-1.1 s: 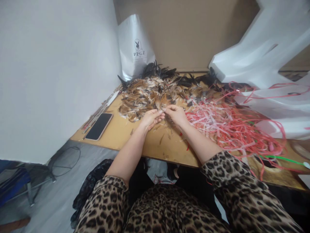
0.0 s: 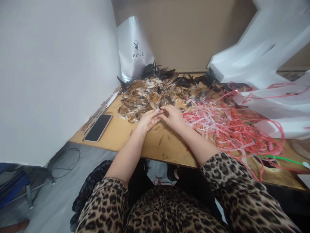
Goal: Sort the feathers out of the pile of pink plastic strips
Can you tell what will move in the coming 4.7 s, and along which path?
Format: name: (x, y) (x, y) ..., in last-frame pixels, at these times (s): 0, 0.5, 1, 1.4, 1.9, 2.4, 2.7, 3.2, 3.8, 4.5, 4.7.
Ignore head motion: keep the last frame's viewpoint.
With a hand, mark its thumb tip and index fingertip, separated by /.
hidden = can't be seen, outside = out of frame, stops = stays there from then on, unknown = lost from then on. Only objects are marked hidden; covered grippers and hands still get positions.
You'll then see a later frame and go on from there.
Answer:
right hand: (161, 115)/(160, 109) (161, 113)/(162, 110) (163, 109)/(163, 110) (166, 104)/(166, 105) (170, 113)/(170, 114) (168, 110)/(168, 111) (167, 107)/(169, 109) (167, 106)/(169, 108) (165, 109)/(167, 110) stops

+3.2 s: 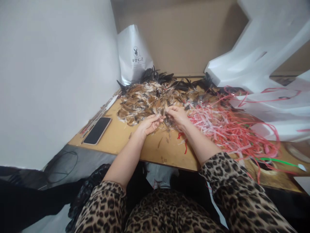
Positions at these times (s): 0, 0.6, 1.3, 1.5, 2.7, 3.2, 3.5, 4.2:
right hand: (166, 110)/(167, 111) (164, 112)/(165, 113) (162, 114)/(164, 116) (162, 112)/(166, 114) (171, 105)/(170, 106) (166, 112)/(165, 113) (165, 112)/(166, 113) (160, 113)/(161, 114)

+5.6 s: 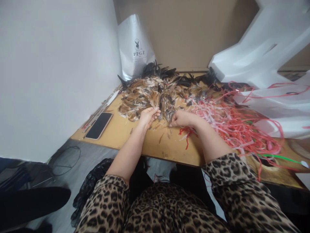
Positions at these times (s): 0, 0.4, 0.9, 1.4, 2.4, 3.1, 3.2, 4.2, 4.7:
bunch of brown feathers: (154, 101) (154, 101) (160, 105) (156, 103) (160, 103) (155, 100) (155, 100) (158, 103) (160, 102)
single brown feather: (168, 118) (166, 114) (166, 103) (162, 104) hidden hidden hidden hidden hidden
single brown feather: hidden hidden hidden hidden hidden (165, 111) (165, 109) (163, 102) hidden
left hand: (159, 108)/(159, 109) (159, 108)/(159, 109) (163, 114)/(165, 114) (160, 112)/(160, 111) (164, 112)/(163, 115) (159, 109)/(159, 110) (159, 109)/(159, 110) (163, 112)/(162, 113) (164, 111)/(163, 114)
right hand: (170, 126)/(174, 126) (170, 123)/(170, 125) (169, 107)/(169, 108) (164, 108)/(164, 110) (164, 108)/(166, 110) (168, 118)/(169, 119) (168, 118)/(169, 119) (164, 107)/(165, 108) (163, 108)/(165, 110)

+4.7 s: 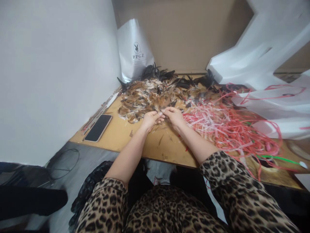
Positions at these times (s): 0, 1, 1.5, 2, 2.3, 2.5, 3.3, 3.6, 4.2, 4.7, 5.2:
single dark brown feather: hidden (171, 107) (168, 102) (163, 104) (162, 105) hidden hidden hidden hidden hidden hidden
single dark brown feather: hidden hidden hidden hidden hidden hidden hidden hidden (171, 108) (170, 105) (165, 105)
right hand: (162, 110)/(164, 112) (174, 111)/(178, 115) (170, 107)/(172, 110) (166, 108)/(165, 109) (164, 110)/(166, 112) (164, 109)/(167, 111) (173, 108)/(174, 109) (172, 114)/(175, 116) (172, 111)/(174, 114) (173, 109)/(172, 110) (167, 109)/(167, 111)

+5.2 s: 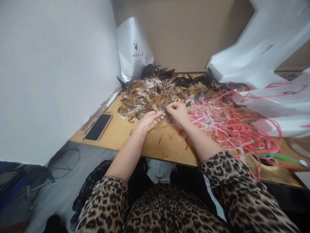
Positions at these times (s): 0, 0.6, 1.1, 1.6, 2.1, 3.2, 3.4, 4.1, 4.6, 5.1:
right hand: (167, 108)/(167, 109) (165, 107)/(168, 110) (167, 105)/(170, 108) (166, 104)/(167, 107) (163, 107)/(166, 111) (165, 105)/(166, 109) (173, 100)/(174, 105) (164, 105)/(166, 109) (163, 108)/(165, 111) (162, 108)/(164, 112)

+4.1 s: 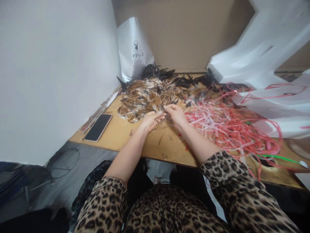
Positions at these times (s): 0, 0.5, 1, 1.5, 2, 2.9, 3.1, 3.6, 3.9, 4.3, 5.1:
bunch of brown feathers: (158, 105) (158, 104) (159, 104) (158, 102) (158, 101) (156, 100) (156, 100) (155, 99) (157, 103) stops
single brown feather: hidden hidden hidden hidden hidden hidden hidden (182, 101) (178, 98) (164, 103) hidden
right hand: (164, 106)/(166, 110) (163, 109)/(165, 112) (163, 108)/(164, 113) (163, 109)/(165, 111) (164, 109)/(164, 110) (184, 106)/(183, 107) (184, 110)/(183, 110) (186, 105)/(186, 108) (181, 101)/(182, 102) (166, 109)/(165, 111) (163, 114)/(164, 118)

